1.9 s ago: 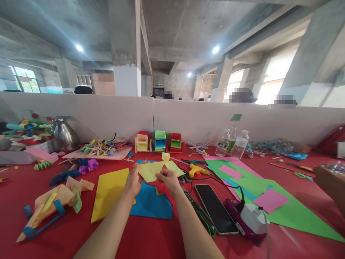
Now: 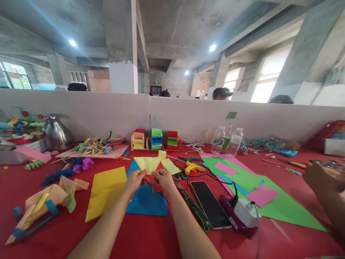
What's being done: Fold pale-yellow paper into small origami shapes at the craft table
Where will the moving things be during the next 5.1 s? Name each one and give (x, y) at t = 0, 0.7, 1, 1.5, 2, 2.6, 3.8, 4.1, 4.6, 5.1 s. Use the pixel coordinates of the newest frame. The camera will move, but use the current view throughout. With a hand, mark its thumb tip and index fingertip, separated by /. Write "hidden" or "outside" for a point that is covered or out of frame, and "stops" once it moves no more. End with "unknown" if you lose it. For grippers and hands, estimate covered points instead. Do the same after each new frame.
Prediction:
folded pale-yellow origami paper: (148, 164) (150, 169) (144, 166) (143, 167) (143, 166) (143, 167) (141, 166) (141, 165) (141, 166) (143, 167)
left hand: (148, 170)/(147, 174) (151, 170)/(152, 167) (144, 166)/(146, 165) (144, 165)/(143, 164) (142, 165)/(142, 165) (144, 165)/(144, 164) (143, 165)/(143, 165) (142, 165)/(142, 165) (142, 164)/(142, 164) (145, 166)/(144, 166)
right hand: (152, 170)/(151, 170) (158, 163)/(160, 168) (156, 166)/(156, 165) (152, 169)/(154, 172) (153, 168)/(155, 169) (154, 168)/(154, 163) (151, 170)/(150, 161) stops

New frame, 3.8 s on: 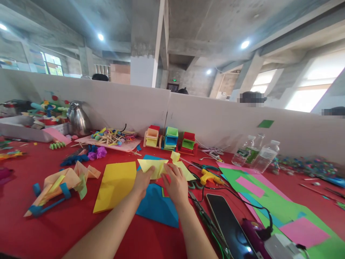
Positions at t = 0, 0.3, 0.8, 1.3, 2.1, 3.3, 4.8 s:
right hand: (165, 173)/(164, 163) (163, 173)/(163, 164) (165, 172)/(165, 164) (164, 174)/(164, 166) (166, 173)/(169, 163) (166, 169)/(166, 168) (159, 174)/(160, 175)

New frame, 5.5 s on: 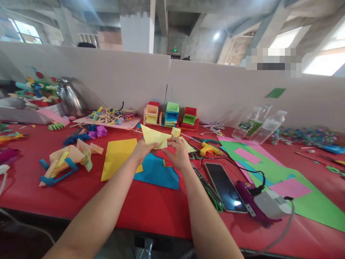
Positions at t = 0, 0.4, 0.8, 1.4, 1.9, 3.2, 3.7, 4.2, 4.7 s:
folded pale-yellow origami paper: (155, 138) (158, 138) (157, 137) (157, 137) (158, 137) (160, 136) stops

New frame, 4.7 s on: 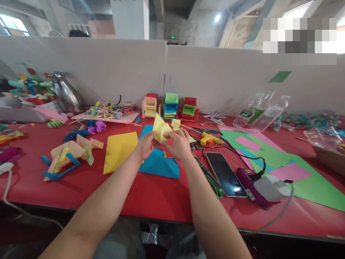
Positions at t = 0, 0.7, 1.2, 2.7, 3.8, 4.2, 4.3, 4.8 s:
left hand: (158, 130)/(161, 132) (155, 134)/(160, 134) (156, 136)/(161, 134) (163, 140)/(162, 140) (159, 132)/(163, 133) (162, 134)/(163, 132) stops
right hand: (162, 141)/(164, 139) (159, 144)/(162, 144) (160, 142)/(164, 144) (162, 141)/(166, 141) (164, 138)/(163, 132) (163, 138)/(162, 132) (164, 137)/(164, 130) (165, 136)/(164, 128)

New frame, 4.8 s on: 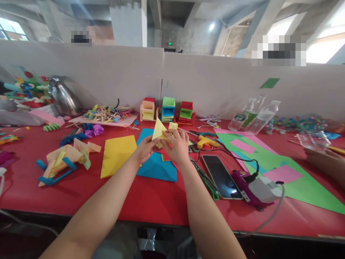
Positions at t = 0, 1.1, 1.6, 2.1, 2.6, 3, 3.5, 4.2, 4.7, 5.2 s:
folded pale-yellow origami paper: (159, 131) (160, 133) (158, 132) (156, 133) (160, 138) (160, 140) (162, 138) (162, 139) (159, 135) (157, 137)
left hand: (160, 138)/(162, 136) (161, 139)/(161, 136) (157, 135)/(157, 133) (159, 136)/(159, 134) (156, 138)/(154, 132) (159, 138)/(159, 141) (159, 138)/(159, 138) (157, 139)/(160, 130) (154, 135)/(154, 126) (154, 134)/(153, 128)
right hand: (162, 140)/(162, 132) (165, 137)/(169, 126) (165, 136)/(168, 128) (160, 140)/(162, 137) (164, 142)/(163, 139) (168, 137)/(164, 139) (170, 133)/(169, 135) (170, 135)/(167, 133) (169, 135)/(167, 134) (167, 136)/(166, 139)

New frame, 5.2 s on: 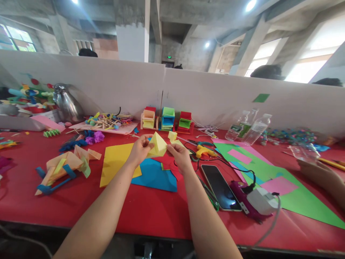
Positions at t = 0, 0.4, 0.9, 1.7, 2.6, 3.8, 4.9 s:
folded pale-yellow origami paper: (157, 146) (157, 146) (161, 146) (163, 146) (160, 150) (160, 153) (166, 139)
left hand: (154, 143)/(154, 137) (155, 143)/(154, 137) (157, 146)/(160, 138) (157, 146)/(162, 138) (160, 144)/(160, 146) (158, 145)/(156, 146) (163, 145)/(160, 146)
right hand: (168, 145)/(166, 148) (169, 144)/(168, 147) (170, 145)/(168, 149) (171, 144)/(166, 145) (170, 143)/(171, 151) (168, 145)/(165, 148) (178, 141)/(175, 145)

